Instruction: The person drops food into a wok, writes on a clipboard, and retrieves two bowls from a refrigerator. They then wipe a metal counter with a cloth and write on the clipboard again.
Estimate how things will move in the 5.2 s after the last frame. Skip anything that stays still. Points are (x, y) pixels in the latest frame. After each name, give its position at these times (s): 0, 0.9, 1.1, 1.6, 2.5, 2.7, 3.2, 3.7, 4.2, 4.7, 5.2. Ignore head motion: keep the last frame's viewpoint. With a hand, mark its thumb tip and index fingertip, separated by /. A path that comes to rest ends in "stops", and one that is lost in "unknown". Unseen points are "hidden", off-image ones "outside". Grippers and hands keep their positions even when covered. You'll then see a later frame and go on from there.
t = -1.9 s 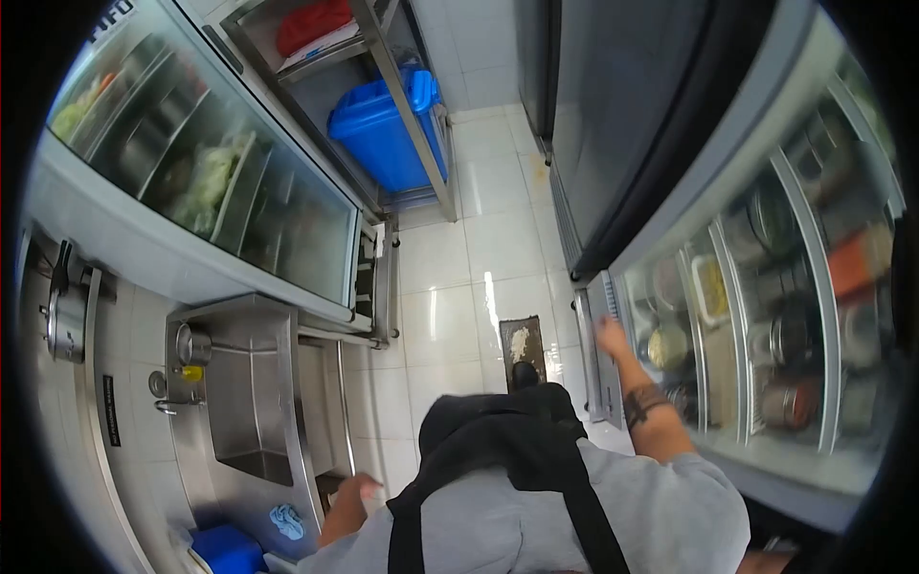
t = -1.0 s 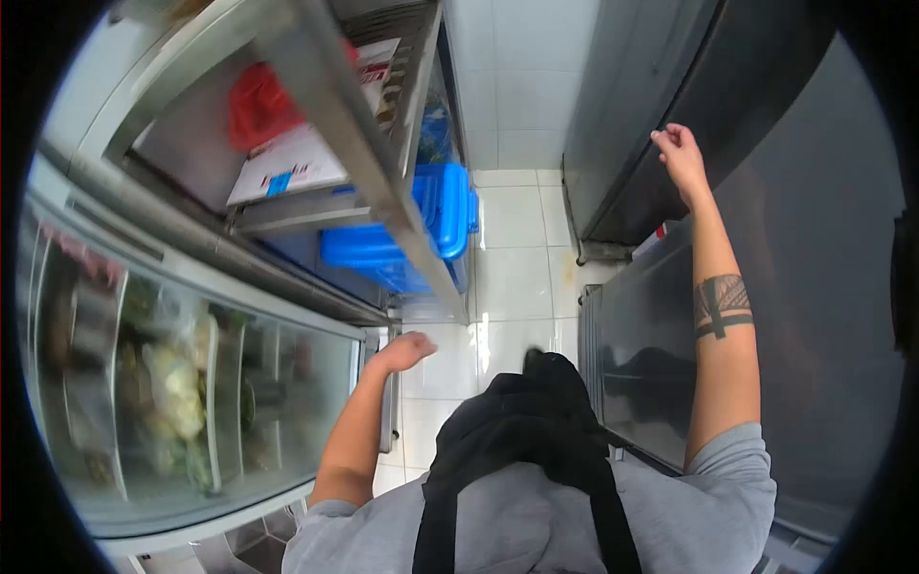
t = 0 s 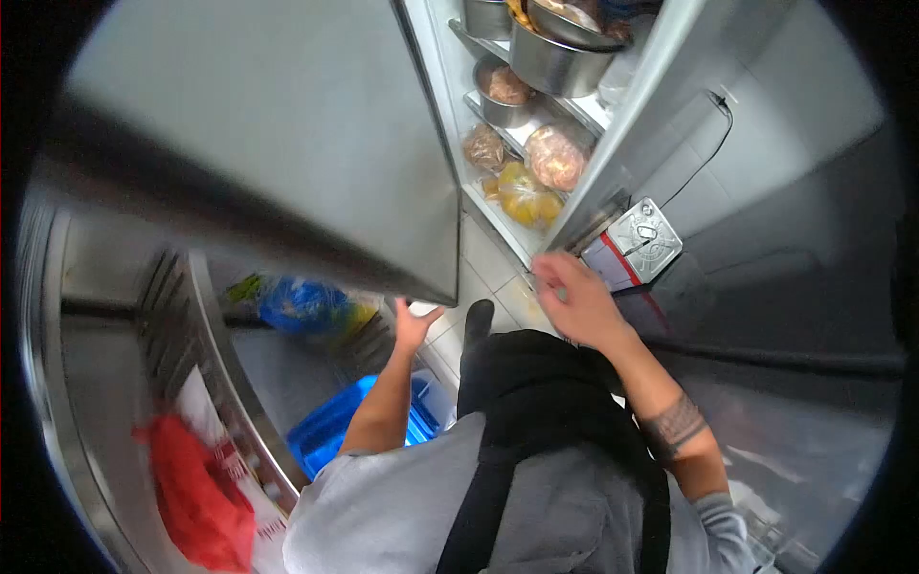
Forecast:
solid grey refrigerator door: (287, 129) (270, 151) stops
deep steel pot: (557, 57) (557, 57) (563, 63) (453, 139) (478, 215) (485, 212) (506, 240) (502, 240) (515, 244) (512, 283) (502, 262)
shallow steel bowl of wrapped food: (577, 20) (545, 3) outside (494, 15) (467, 35) stops
knotted bag of marinated meat: (523, 14) (523, 14) (522, 13) (432, 139) (462, 211) (467, 204) (476, 226) (577, 218) (488, 250) (470, 271) (638, 269)
bag of marinated meat: hidden hidden hidden hidden hidden hidden hidden (465, 210) (474, 193) (472, 216) (484, 141)
left hand: (441, 304)/(407, 288) (511, 44)/(522, 60) (526, 19)/(538, 37) (391, 137)/(412, 138) (425, 207)/(436, 200) (426, 200)/(435, 187) (435, 210)/(451, 193) (431, 215)/(446, 188) (441, 218)/(452, 181) (447, 231)/(461, 209) (434, 223)/(451, 204)
right hand: (546, 288)/(539, 263) (560, 29)/(584, 28) (560, 20)/(583, 18) (529, 37)/(557, 37) (519, 91)/(538, 74) (453, 181)/(464, 157) (460, 220)/(462, 193) (511, 163)/(523, 155) (449, 234)/(469, 214) (433, 253)/(448, 252) (468, 182)/(499, 169)

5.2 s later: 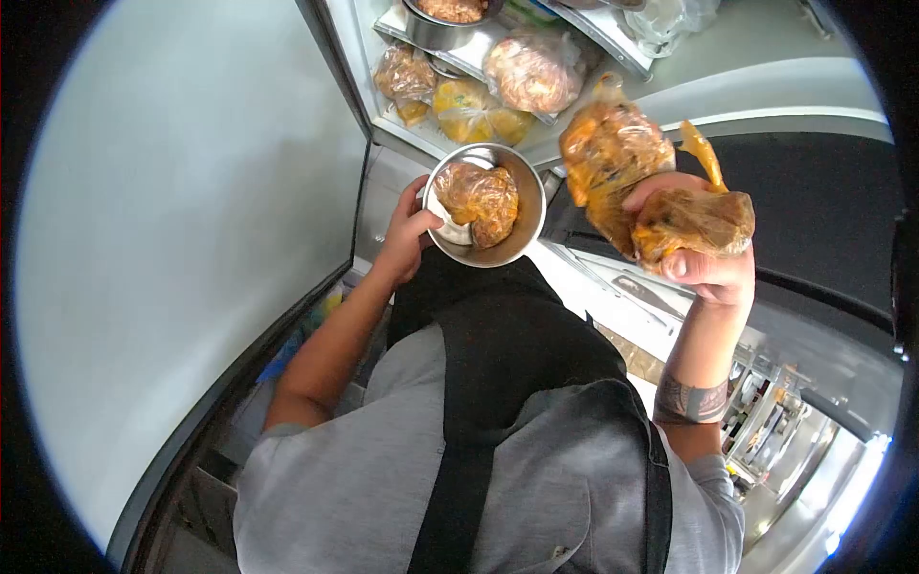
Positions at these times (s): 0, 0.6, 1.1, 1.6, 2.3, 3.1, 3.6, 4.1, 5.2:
deep steel pot: (484, 205) (454, 185) (485, 95) outside outside hidden hidden hidden hidden
knotted bag of marinated meat: (694, 225) (451, 191) (480, 110) outside outside hidden hidden hidden hidden
left hand: (436, 215)/(430, 174) (411, 200)/(407, 166) (415, 106)/(414, 76) outside (364, 297)/(353, 304) (480, 261)/(473, 252) (639, 315)/(629, 307) (699, 372)/(698, 362) (745, 384)/(749, 377)
right hand: (663, 262)/(625, 188) (588, 54)/(601, 31) (614, 47)/(627, 48) outside (546, 273)/(554, 263) (559, 393)/(548, 397) (618, 416)/(610, 413) (591, 436)/(586, 433) (724, 446)/(720, 446)

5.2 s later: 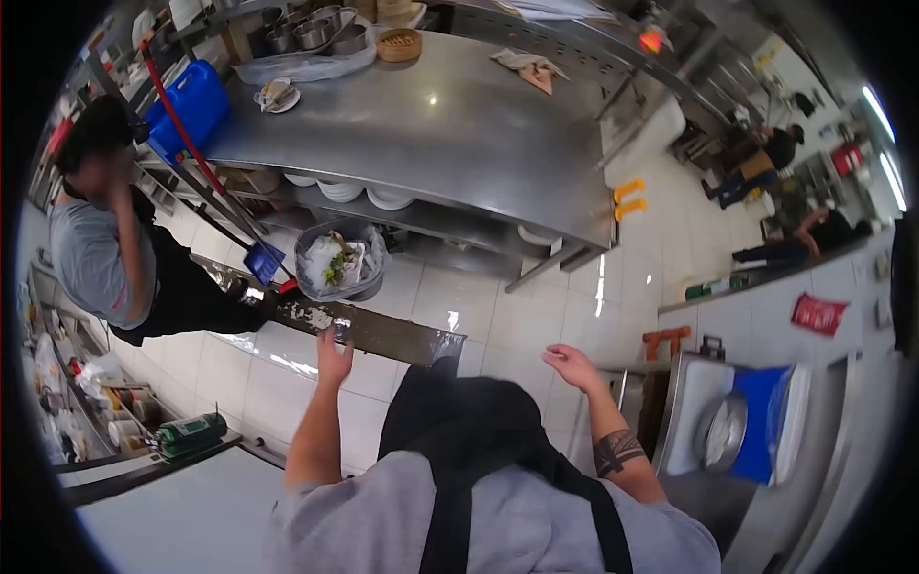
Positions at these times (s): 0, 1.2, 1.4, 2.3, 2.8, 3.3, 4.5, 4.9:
beige and orange wiping cloth: (528, 69) (418, 136) (419, 168) (565, 74) (447, 155) (483, 156) (546, 193) (569, 131)
left hand: (348, 345)/(330, 328) (386, 134)/(370, 129) (363, 130)/(352, 124) (387, 135)/(368, 125) (385, 132)/(366, 127) (393, 131)/(376, 126) (401, 133)/(380, 128) (401, 134)/(383, 131)
right hand: (545, 352)/(548, 346) (423, 175)/(417, 156) (425, 194)/(416, 183) (565, 84)/(569, 84) (451, 173)/(447, 160) (465, 156)/(463, 141) (526, 171)/(545, 157) (559, 110)/(578, 114)

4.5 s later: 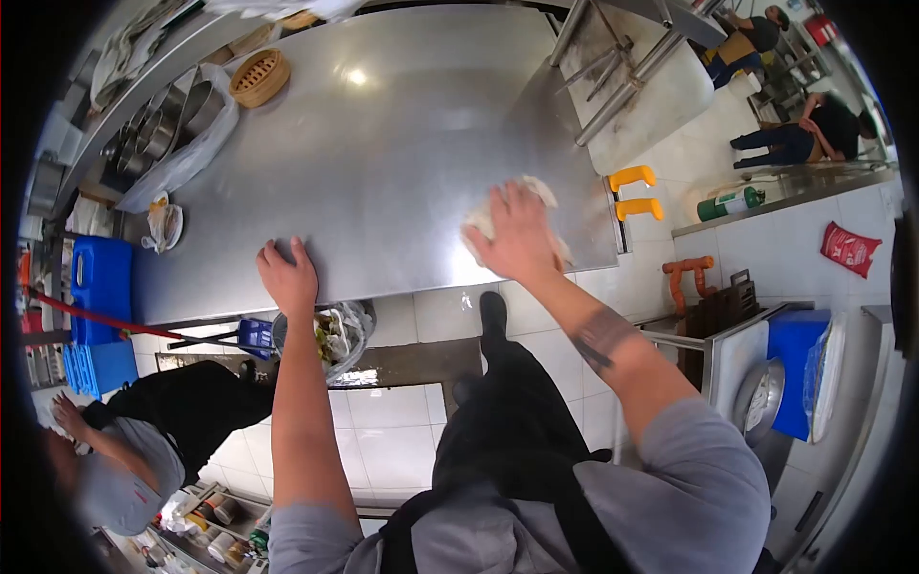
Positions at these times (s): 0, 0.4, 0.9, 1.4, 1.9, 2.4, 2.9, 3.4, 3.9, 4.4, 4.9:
beige and orange wiping cloth: (517, 230) (521, 100) (638, 276) (406, 125) (404, 244) (461, 216) stops
long knotted white towel: hidden hidden hidden hidden hidden outside outside (713, 36) (683, 18) outside outside
left hand: (294, 235)/(270, 237) (297, 233)/(276, 234) (292, 241)/(273, 241) (270, 250)/(241, 252) (282, 291)/(251, 294) (471, 411)/(456, 390) (727, 261)/(730, 222) (732, 62)/(703, 48) (702, 60)/(680, 66) (730, 203)/(718, 185) (368, 143)/(372, 116)
right hand: (480, 216)/(501, 180) (499, 80)/(528, 74) (617, 290)/(628, 282) (353, 143)/(368, 113) (375, 269)/(354, 243) (672, 244)/(673, 226) (631, 37)/(629, 26) (728, 33)/(714, 29) (737, 101)/(719, 70) (765, 134)/(754, 119) outside

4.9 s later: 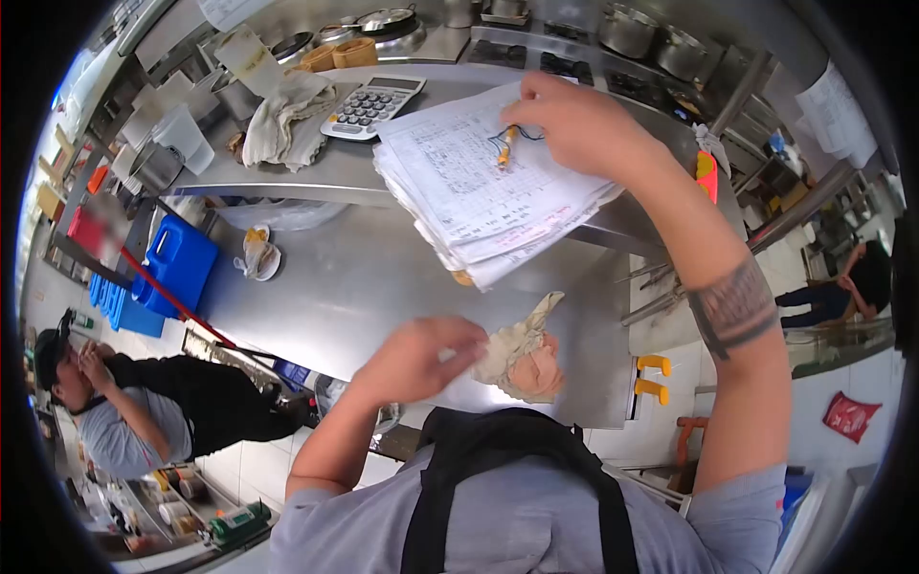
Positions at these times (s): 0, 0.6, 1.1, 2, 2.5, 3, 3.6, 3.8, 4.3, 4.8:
yellow pen on a string: (510, 141) (605, 36) (549, 74) (536, 109) (537, 107) (537, 107) (553, 89) (561, 79) (522, 154) (522, 154)
clipboard with papers: (495, 179) (503, 177) (494, 186) (475, 190) (471, 190) (469, 190) (469, 184) (497, 176) stops
left hand: (482, 362)/(488, 342) (403, 211)/(407, 173) (411, 206)/(408, 178) (415, 210)/(407, 182) (412, 211)/(406, 181) (411, 212)/(406, 182) (402, 215)/(403, 179) (337, 213)/(328, 156) unknown
right hand: (545, 127)/(518, 119) (554, 62)/(560, 54) (543, 33)/(510, 76) (500, 104)/(501, 118) (503, 103)/(503, 123) (503, 104)/(503, 124) (527, 87)/(519, 101) (526, 63)/(517, 84) (583, 123)/(546, 84) (588, 353)/(578, 343)

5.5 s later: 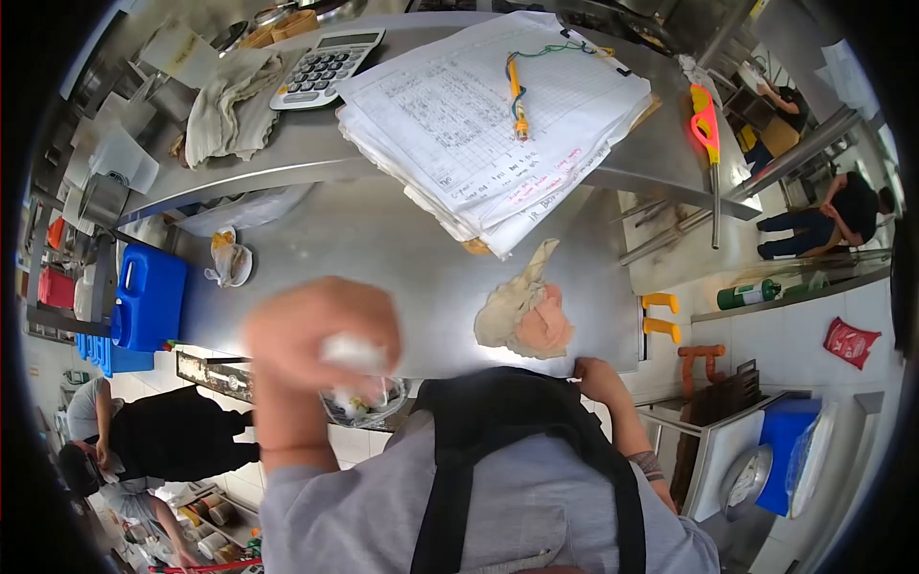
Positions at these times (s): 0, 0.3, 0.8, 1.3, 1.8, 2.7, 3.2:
clipboard with papers: (494, 125) (494, 125) (494, 125) (494, 125) (494, 125) (494, 125) (508, 105)
left hand: (380, 380)/(375, 370) (426, 323)/(406, 343) (419, 301)/(407, 331) (421, 301)/(409, 332) (437, 238)/(474, 259) (394, 192)/(428, 213) (417, 151)/(453, 181)
right hand: (575, 376)/(578, 372) (577, 376)/(581, 371) (575, 377)/(583, 373) (575, 377)/(584, 374) (577, 378)/(585, 375) (572, 353)/(578, 359) (571, 352)/(578, 359)

